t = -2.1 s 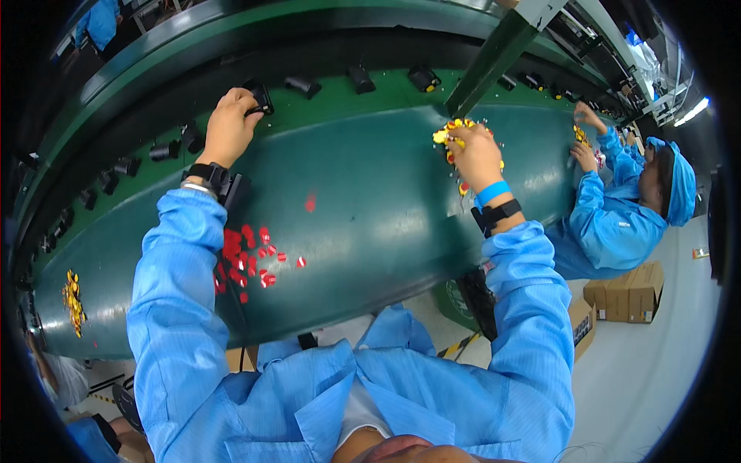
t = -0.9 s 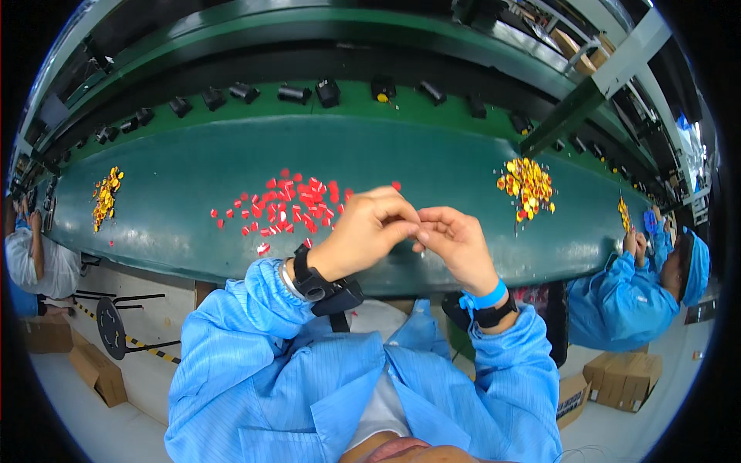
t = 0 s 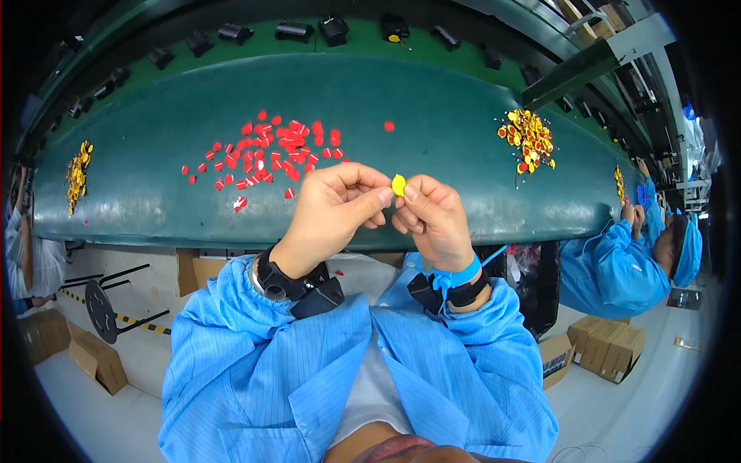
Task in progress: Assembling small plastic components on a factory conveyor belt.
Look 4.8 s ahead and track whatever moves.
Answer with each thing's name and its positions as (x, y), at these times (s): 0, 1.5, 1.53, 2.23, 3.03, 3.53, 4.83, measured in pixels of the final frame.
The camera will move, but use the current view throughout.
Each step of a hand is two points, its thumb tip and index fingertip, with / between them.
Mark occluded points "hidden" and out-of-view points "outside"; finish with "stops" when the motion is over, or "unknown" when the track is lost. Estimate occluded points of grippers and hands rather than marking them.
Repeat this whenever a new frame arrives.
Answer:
black plastic housing: (234, 34) (234, 34) (234, 34) (234, 34) (399, 93) (417, 200) (415, 190)
yellow hexagonal piece with wire: (398, 185) (447, 176) (448, 176) (450, 177) (457, 173) (427, 211) (416, 195)
left hand: (387, 190)/(389, 186) (271, 156)/(284, 151) (272, 159)/(285, 153) (262, 103)/(262, 99) (379, 106)/(376, 110) (404, 219)/(396, 212) (404, 211)/(388, 219)
right hand: (409, 188)/(403, 202) (446, 190)/(441, 198) (445, 191)/(440, 199) (449, 198)/(446, 206) (454, 192)/(448, 201) (429, 219)/(424, 230) (413, 215)/(415, 229)

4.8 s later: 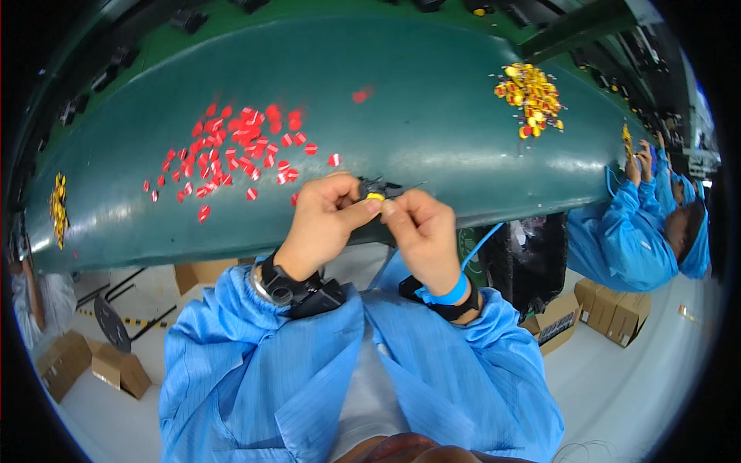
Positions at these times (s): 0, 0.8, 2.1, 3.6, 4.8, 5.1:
black plastic housing: (375, 190) outside outside stops
black plastic housing: (125, 56) (125, 56) (125, 56) (125, 56) (320, 143) (376, 207)
yellow hexagonal piece with wire: (375, 198) outside outside stops
yellow hexagonal piece with wire: hidden hidden (387, 173) (472, 147) (393, 188) (388, 220)
left hand: (375, 201)/(357, 214) outside (367, 166)/(370, 167) (215, 108)/(224, 93) (334, 164)/(333, 167) (368, 215)/(361, 206)
right hand: (387, 205)/(391, 220) (509, 64)/(508, 63) (428, 176)/(426, 160) (474, 155)/(466, 166) (418, 183)/(418, 188) (408, 207)/(407, 213)

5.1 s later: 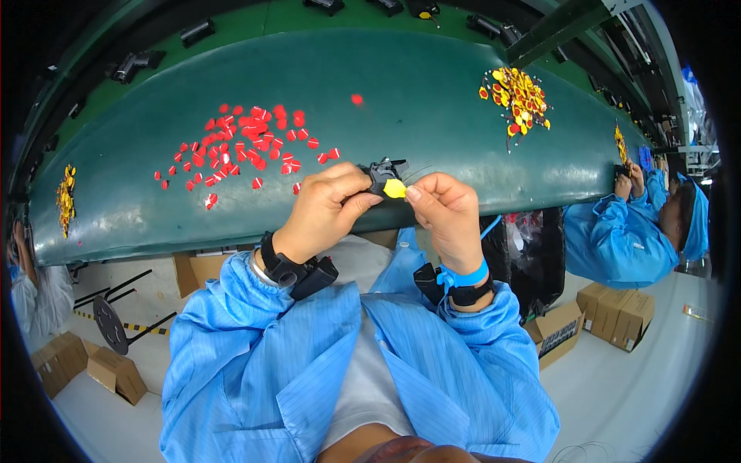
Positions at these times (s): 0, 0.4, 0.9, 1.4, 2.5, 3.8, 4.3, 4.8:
black plastic housing: (384, 176) (379, 186) (368, 182) (376, 185) outside outside stops
yellow hexagonal piece with wire: (395, 188) (378, 192) (366, 192) (373, 195) hidden outside stops
yellow hexagonal piece with wire: hidden hidden hidden hidden hidden (390, 171) (376, 168) (426, 164)
left hand: (375, 200)/(369, 192) (373, 210)/(370, 200) (373, 199)/(371, 202) (376, 201)/(373, 203) (310, 6)/outside (369, 170)/(381, 158) (364, 176)/(365, 175) (309, 124)/(311, 121)
right hand: (413, 190)/(411, 196) (401, 194)/(400, 203) (395, 202)/(398, 209) (389, 207)/(395, 215) (484, 92)/(490, 94) (401, 168)/(398, 179) (388, 176)/(387, 185) (437, 174)/(436, 187)

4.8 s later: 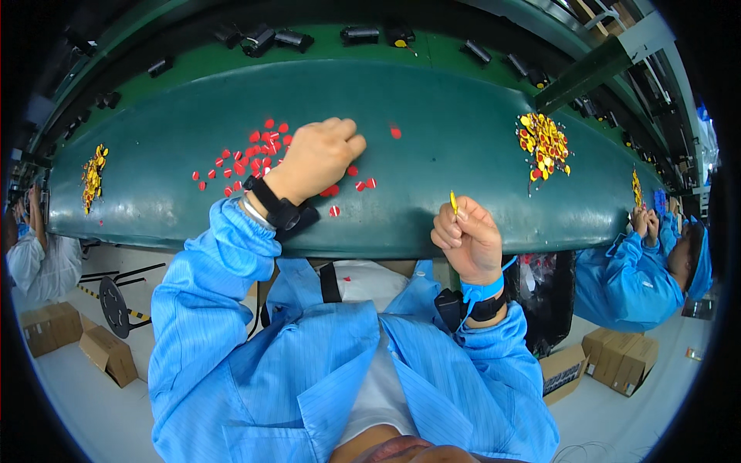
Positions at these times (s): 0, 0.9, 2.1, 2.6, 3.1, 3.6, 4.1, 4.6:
black plastic housing: (258, 41) (258, 41) (315, 66) (393, 222) (394, 235) (393, 237) (398, 224) (393, 225)
yellow hexagonal piece with wire: (454, 201) (450, 189) (452, 194) (406, 227) (398, 235) (397, 239) (401, 229) (402, 235)
left hand: (350, 152)/(351, 149) (275, 160)/(278, 156) (298, 65)/(297, 69) (392, 195)/(396, 201) (403, 215)/(404, 219) (401, 220)/(402, 223) (392, 249)/(400, 197) (382, 244)/(398, 194)
right hand: (463, 211)/(461, 223) (456, 200)/(453, 209) (457, 204)/(454, 212) (420, 230)/(417, 239) (410, 238)/(412, 246) (412, 241)/(412, 250) (418, 235)/(415, 244) (419, 239)/(417, 249)

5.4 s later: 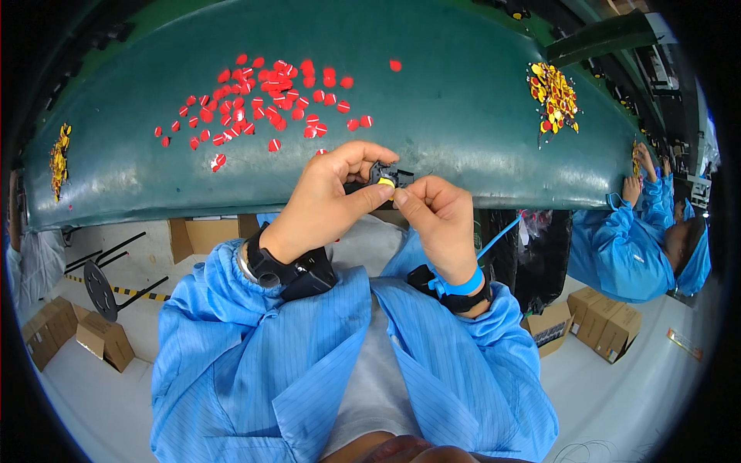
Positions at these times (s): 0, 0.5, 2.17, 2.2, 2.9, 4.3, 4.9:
black plastic housing: (386, 177) (384, 172) outside stops
yellow hexagonal piece with wire: (387, 183) (381, 180) outside stops
yellow hexagonal piece with wire: hidden hidden (481, 76) (473, 85) (410, 145) (465, 139) (453, 132)
left hand: (386, 193)/(397, 157) (378, 191)/(389, 163) (451, 92)/(453, 97) (450, 99)/(451, 103) (399, 142)/(401, 146) (245, 115)/(245, 108) (150, 27)/(152, 29)
right hand: (400, 192)/(401, 204) (390, 195)/(395, 206) (496, 87)/(487, 76) (486, 97)/(478, 83) (428, 165)/(424, 148) (470, 148)/(465, 156) (456, 140)/(454, 147)

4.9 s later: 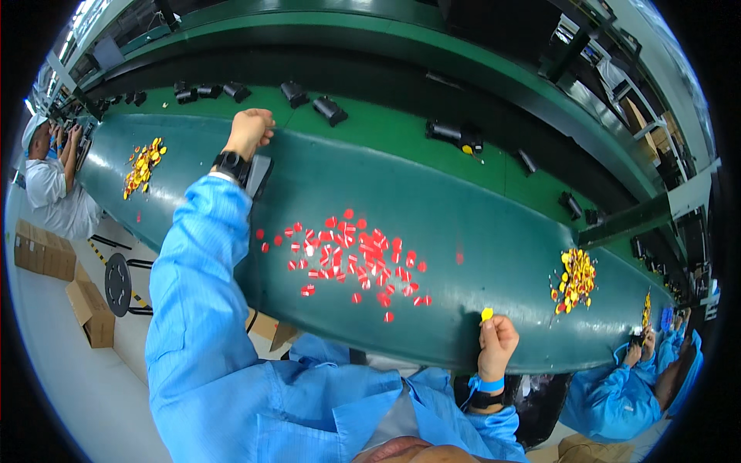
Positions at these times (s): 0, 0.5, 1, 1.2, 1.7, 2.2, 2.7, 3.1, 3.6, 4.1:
black plastic housing: (293, 94) (321, 81) (461, 321) (466, 339) (457, 340) stops
yellow hexagonal piece with wire: (487, 314) (488, 315) (481, 339) (464, 345) (452, 347) (448, 344) stops
left hand: (271, 117)/(272, 118) (308, 84)/(305, 85) (442, 325)/(441, 318) (449, 346)/(449, 339) (446, 350)/(445, 343) (443, 345)/(433, 342) (444, 343)/(434, 342) (439, 340)/(432, 341) (442, 327)/(437, 336) (444, 333)/(439, 341)
right hand: (488, 320)/(485, 325) (489, 321)/(487, 327) (483, 345)/(479, 346) (471, 352)/(469, 356) (460, 353)/(460, 359) (455, 350)/(455, 360) (453, 346)/(451, 354) (443, 351)/(443, 355) (448, 344)/(445, 348) (448, 341)/(449, 351)

